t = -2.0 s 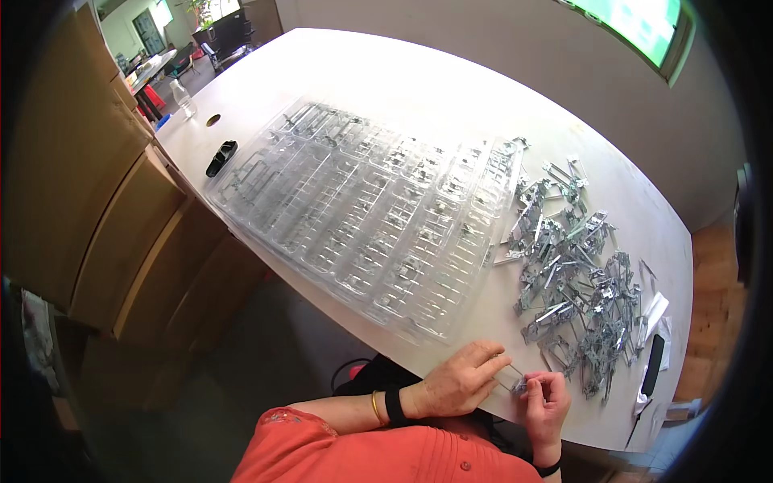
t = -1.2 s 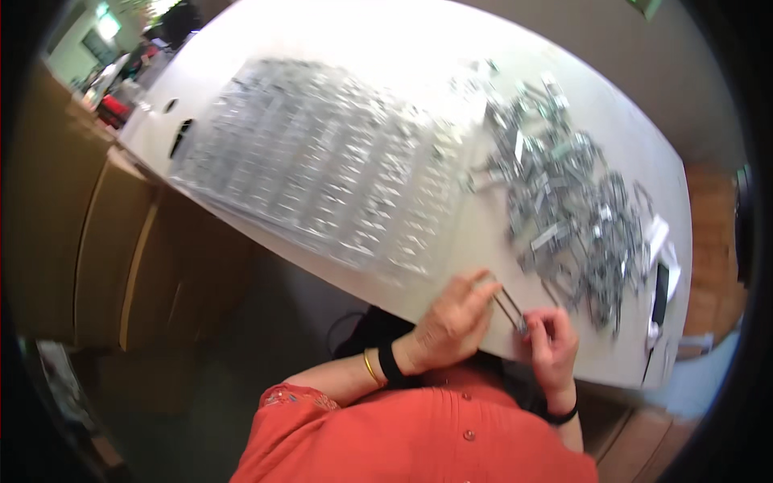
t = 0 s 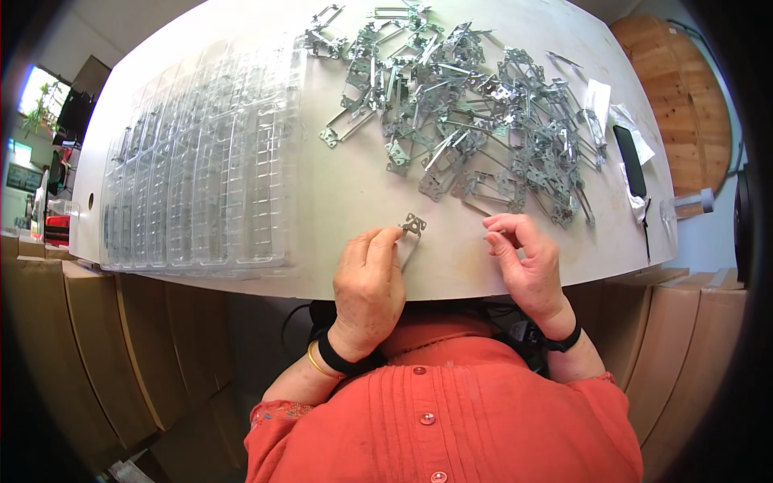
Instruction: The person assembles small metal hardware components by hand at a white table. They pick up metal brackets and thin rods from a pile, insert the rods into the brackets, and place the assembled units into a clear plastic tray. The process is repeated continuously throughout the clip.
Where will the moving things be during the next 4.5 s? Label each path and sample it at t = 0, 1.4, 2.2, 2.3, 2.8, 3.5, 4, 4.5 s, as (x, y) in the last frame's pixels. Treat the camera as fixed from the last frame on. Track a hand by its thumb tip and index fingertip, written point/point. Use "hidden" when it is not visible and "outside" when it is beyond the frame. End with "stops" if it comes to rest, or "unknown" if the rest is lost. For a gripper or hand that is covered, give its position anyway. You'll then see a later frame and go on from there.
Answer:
metal bracket: (405, 242) (430, 258) (435, 256) (436, 256) (425, 266) stops
small thin metal rod: (486, 234) (451, 238) (449, 238) (449, 238) (446, 243) hidden hidden hidden
left hand: (388, 247)/(396, 230) (421, 281)/(423, 249) (426, 280)/(430, 248) (427, 280)/(430, 248) (419, 283)/(421, 252) (412, 282)/(416, 251) stops
right hand: (491, 237)/(496, 231) (457, 241)/(463, 233) (453, 239)/(458, 233) (453, 240)/(459, 234) (443, 245)/(452, 239) (435, 246)/(445, 238) stops

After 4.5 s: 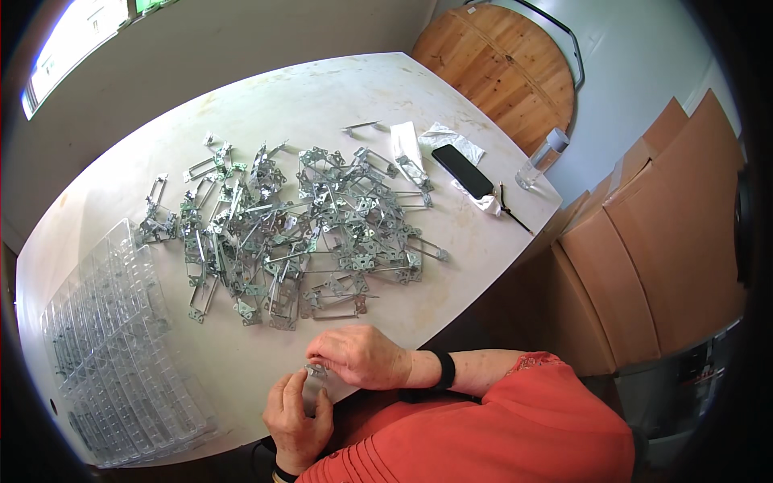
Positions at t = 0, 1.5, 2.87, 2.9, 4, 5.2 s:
metal bracket: (314, 382) (303, 376) (304, 368) stops
left hand: (319, 396)/(301, 373) (308, 384)/(288, 369) (315, 379)/(277, 355) (315, 379)/(277, 355) (316, 379)/(282, 356) (316, 380)/(283, 357)
right hand: (315, 363)/(317, 354) (325, 356)/(325, 345) (326, 349)/(318, 340) (326, 350)/(318, 341) (324, 352)/(321, 346) (321, 357)/(324, 349)

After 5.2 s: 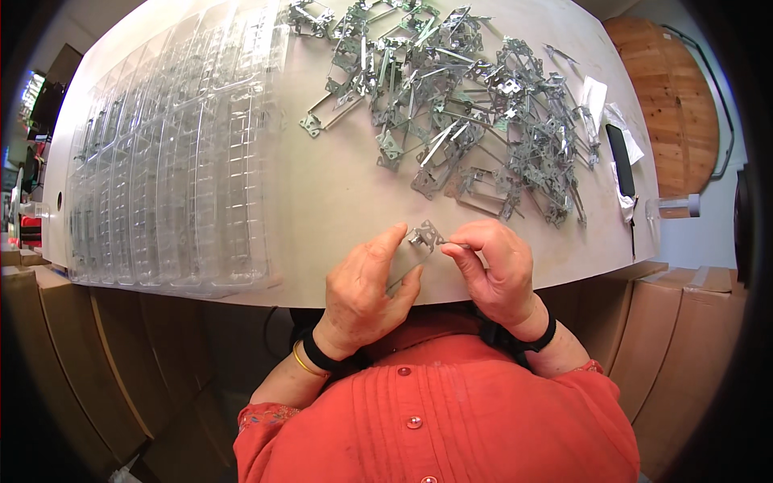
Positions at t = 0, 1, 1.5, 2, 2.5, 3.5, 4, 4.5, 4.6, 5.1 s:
metal bracket: (413, 249) (433, 235) (436, 231) hidden hidden (430, 222) (409, 232) (417, 245) (421, 246) (406, 249)
small thin metal rod: (446, 243) (449, 236) hidden hidden hidden hidden (445, 251) (456, 250) (458, 249) (460, 225)
left hand: (410, 268)/(401, 224) (432, 256)/(417, 219) (429, 249)/(422, 222) (437, 244)/(433, 201) (439, 244)/(437, 207) (425, 235)/(426, 204) (409, 238)/(403, 225) (397, 247)/(385, 245) (395, 248)/(385, 246) (383, 252)/(374, 228)
right hand: (444, 247)/(458, 241) (455, 241)/(460, 236) (455, 234)/(458, 231) (455, 232)/(462, 232) (453, 233)/(459, 231) (455, 238)/(460, 235) (453, 245)/(459, 242) (467, 249)/(471, 245) (469, 248)/(472, 243) (467, 222)/(467, 218)

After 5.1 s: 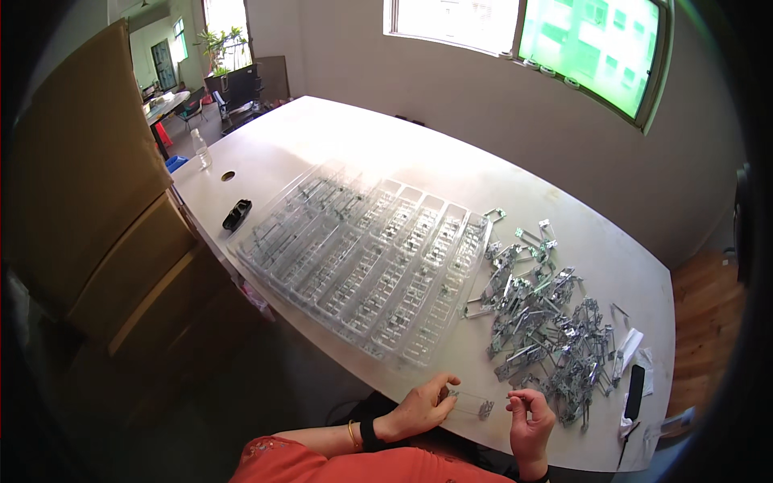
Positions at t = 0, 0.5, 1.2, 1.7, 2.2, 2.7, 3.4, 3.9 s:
small thin metal rod: (510, 398) (499, 385) hidden hidden hidden (496, 388) (516, 394) (499, 392)
right hand: (514, 398)/(515, 396) (503, 385)/(505, 379) (495, 379)/(497, 374) (489, 380)/(491, 375) (490, 382)/(492, 376) (498, 390)/(499, 385) (520, 398)/(524, 393) (502, 395)/(506, 391)

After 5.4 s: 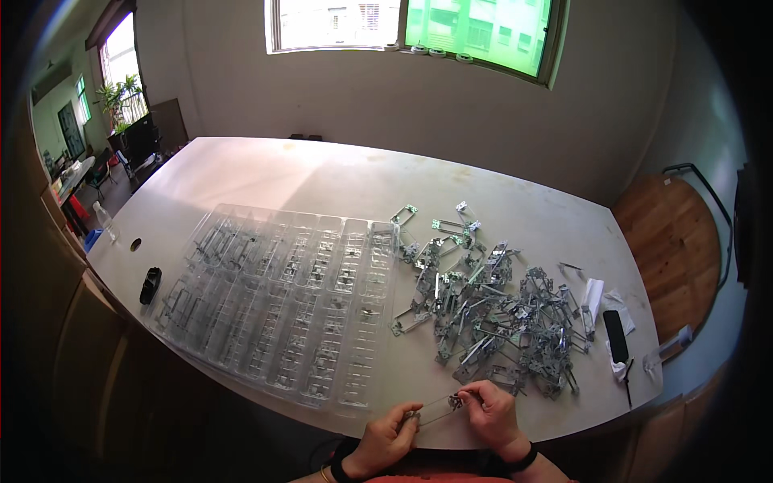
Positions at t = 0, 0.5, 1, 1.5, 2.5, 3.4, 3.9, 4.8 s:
small thin metal rod: (461, 395) (463, 395) (471, 398) (464, 401) (469, 402) (490, 398) (481, 402) (476, 405)
right hand: (461, 395)/(463, 391) (465, 395)/(467, 392) (475, 400)/(479, 396) (467, 404)/(471, 400) (476, 403)/(478, 400) (497, 400)/(499, 397) (487, 405)/(490, 400) (483, 407)/(486, 404)

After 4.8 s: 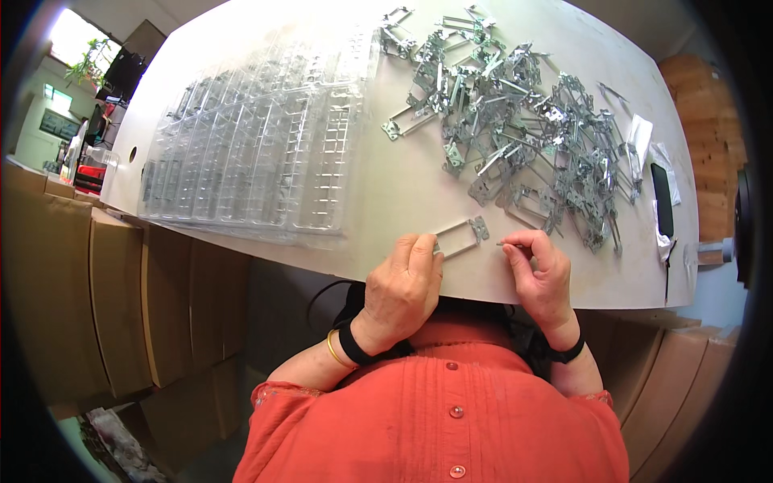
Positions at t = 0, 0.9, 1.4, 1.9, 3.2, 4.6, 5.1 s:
metal bracket: (457, 238) (350, 259) (146, 194) (158, 178) (178, 173) (178, 172) (169, 181)
small thin metal rod: (501, 244) (512, 234) (491, 232) (495, 234) (495, 229) stops
left hand: (436, 256)/(435, 242) (327, 262)/(320, 259) (154, 223)/(157, 227) (171, 198)/(167, 203) (188, 190)/(183, 194) (184, 186)/(180, 192) (151, 219)/(144, 200)
right hand: (509, 248)/(514, 244) (521, 235)/(524, 233) (499, 226)/(500, 226) (503, 219)/(505, 222) (503, 216)/(508, 218) stops

